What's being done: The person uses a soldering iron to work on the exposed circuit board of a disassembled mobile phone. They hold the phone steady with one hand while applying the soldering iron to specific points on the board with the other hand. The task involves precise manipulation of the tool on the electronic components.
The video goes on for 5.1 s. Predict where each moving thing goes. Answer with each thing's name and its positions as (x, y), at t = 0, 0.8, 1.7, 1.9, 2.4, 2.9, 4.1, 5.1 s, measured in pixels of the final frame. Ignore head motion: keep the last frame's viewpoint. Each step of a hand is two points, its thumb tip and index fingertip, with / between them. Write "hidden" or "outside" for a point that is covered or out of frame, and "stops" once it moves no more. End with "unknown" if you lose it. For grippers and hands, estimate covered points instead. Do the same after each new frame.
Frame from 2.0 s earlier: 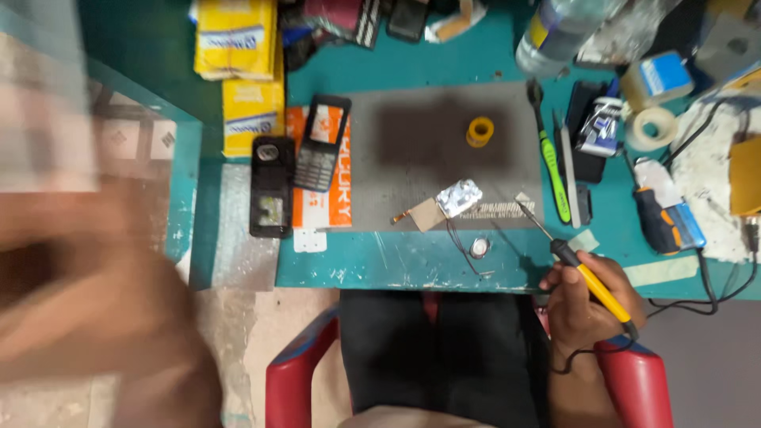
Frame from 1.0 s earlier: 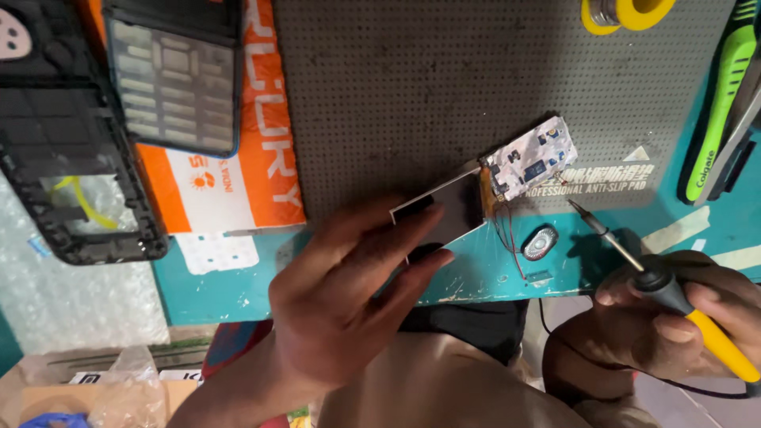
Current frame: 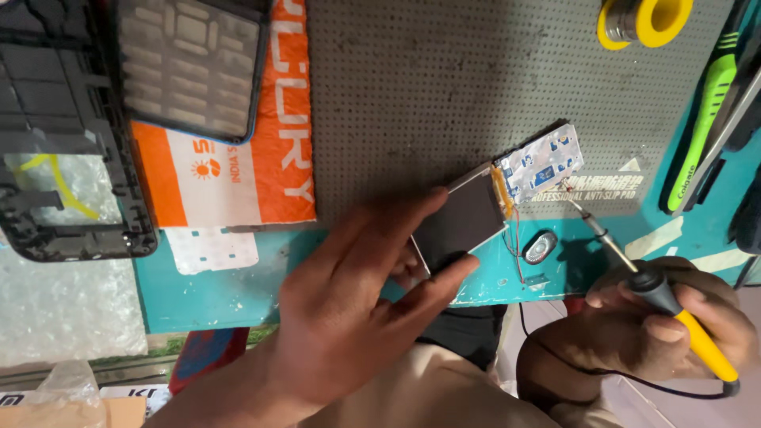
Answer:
yellow-handled soldering iron: (656, 292) (630, 286) (599, 290) (593, 288) (588, 282) (587, 278) (603, 264) (606, 271)
phone LCD screen with orange ribbon cable: (459, 222) (456, 233) (451, 232) (450, 231) (449, 227) (448, 224) (446, 205) (444, 206)
left hand: (464, 260)/(434, 194) (469, 277)/(436, 210) (460, 267)/(426, 209) (460, 265)/(426, 208) (459, 263)/(422, 208) (457, 259)/(422, 206) (445, 231)/(421, 188) (447, 231)/(456, 187)
right hand: (672, 337)/(702, 295) (651, 324)/(668, 289) (608, 311)/(634, 291) (597, 302)/(625, 284) (593, 296)/(617, 279) (589, 292)/(616, 275) (613, 280)/(638, 264) (617, 288)/(643, 267)

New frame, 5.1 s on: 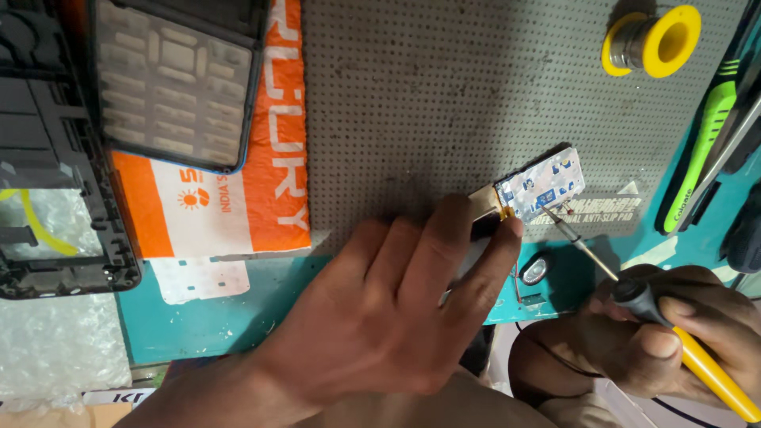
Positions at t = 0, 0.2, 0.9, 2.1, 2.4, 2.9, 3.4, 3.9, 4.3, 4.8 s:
yellow-handled soldering iron: (647, 307) (644, 301) (631, 281) (587, 260) (587, 256) (587, 254) (582, 254) (584, 260) (582, 259) (575, 255)
phone LCD screen with orange ribbon cable: (476, 241) (472, 235) (483, 201) (459, 183) (457, 180) stops
left hand: (475, 282)/(502, 215) (473, 272)/(495, 209) (457, 229)/(453, 188) (435, 213)/(434, 168) (430, 207)/(429, 169) (438, 200)/(427, 166) (431, 205)/(430, 167) (437, 200)/(425, 166) stops
right hand: (669, 345)/(690, 304) (669, 349)/(689, 300) (652, 313)/(670, 285) (593, 278)/(618, 257) (594, 272)/(617, 252) (595, 269)/(618, 250) (587, 270)/(612, 249) (584, 274)/(611, 255) (581, 275)/(608, 256) (578, 269)/(600, 251)

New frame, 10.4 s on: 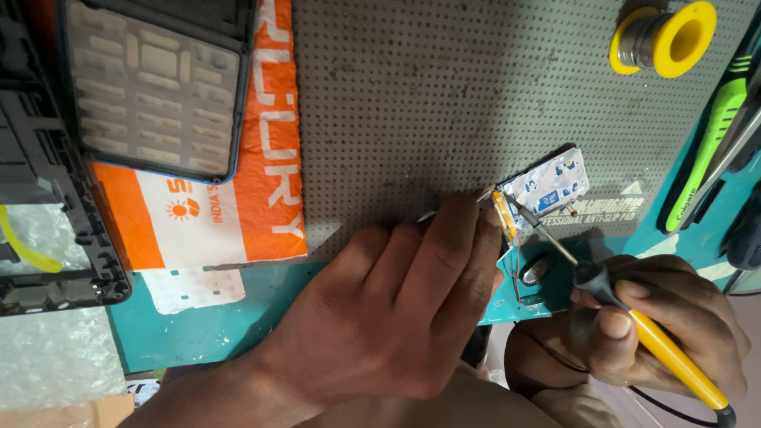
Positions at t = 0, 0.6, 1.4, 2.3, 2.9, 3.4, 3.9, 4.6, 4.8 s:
yellow-handled soldering iron: (606, 291) (617, 296) (642, 274) (655, 278) (659, 303) (628, 300) (646, 304) (637, 299) (627, 294)
phone LCD screen with orange ribbon cable: (503, 235) (506, 224) (450, 207) (451, 206) (475, 216) (470, 234) hidden hidden hidden
left hand: (466, 258)/(471, 206) (471, 264)/(477, 206) (476, 266)/(472, 172) (461, 223)/(457, 154) (477, 232)/(490, 196) (477, 237)/(491, 202) (471, 258)/(493, 198) (462, 254)/(482, 197) (463, 254)/(484, 196)
right hand: (608, 314)/(634, 287) (637, 327)/(663, 297) (664, 299)/(674, 275) (679, 309)/(689, 281) (687, 335)/(694, 303) (657, 333)/(667, 303) (677, 339)/(686, 308) (667, 336)/(679, 305) (659, 333)/(663, 297)

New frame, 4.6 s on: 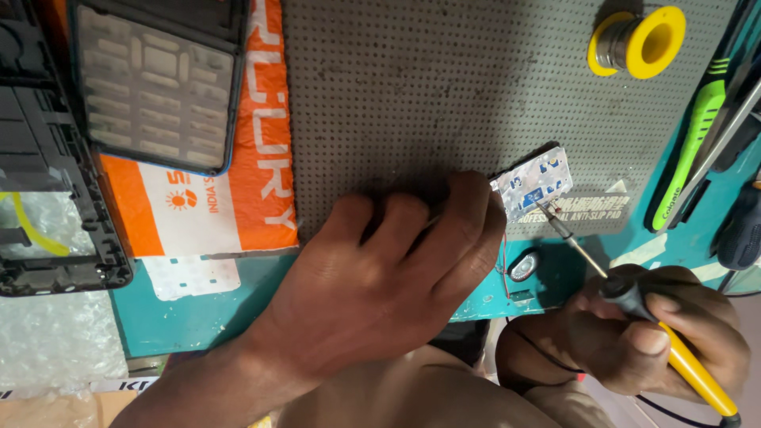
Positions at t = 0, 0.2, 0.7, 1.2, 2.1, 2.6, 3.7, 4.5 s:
yellow-handled soldering iron: (634, 301) (623, 295) (622, 296) (621, 297) (617, 296) (616, 300) (611, 291) (610, 292)
left hand: (456, 252)/(476, 197) (457, 252)/(477, 196) (456, 250)/(475, 197) (457, 250)/(480, 195) (454, 248)/(475, 194) (458, 259)/(476, 203) (439, 252)/(444, 209) (453, 249)/(454, 205)
right hand: (661, 337)/(677, 307) (652, 333)/(660, 299) (652, 331)/(658, 297) (653, 333)/(662, 299) (652, 328)/(661, 300) (643, 328)/(662, 310) (628, 293)/(623, 323) (632, 318)/(655, 297)

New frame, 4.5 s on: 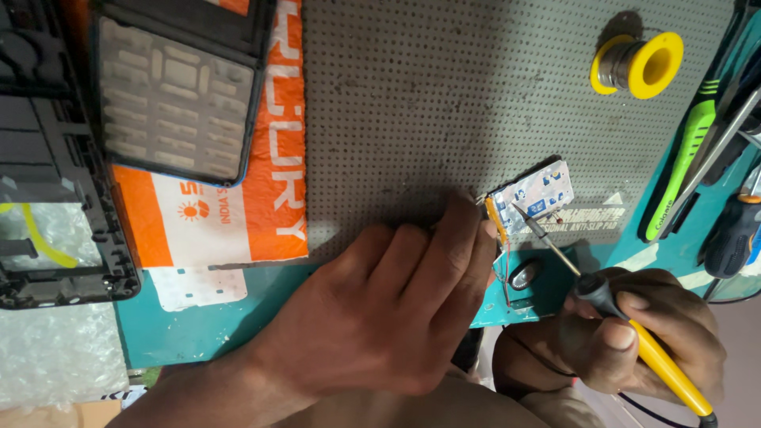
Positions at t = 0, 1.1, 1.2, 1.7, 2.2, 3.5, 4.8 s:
yellow-handled soldering iron: (605, 300) (589, 300) (587, 298) (585, 297) (586, 298) stops
left hand: (462, 260)/(465, 217) (459, 267)/(468, 218) (460, 266)/(469, 217) (464, 263)/(470, 218) (458, 269)/(469, 220) (465, 264)/(481, 211) (470, 266)/(486, 213)
right hand: (627, 325)/(647, 304) (596, 323)/(615, 297) (595, 319)/(615, 294) stops

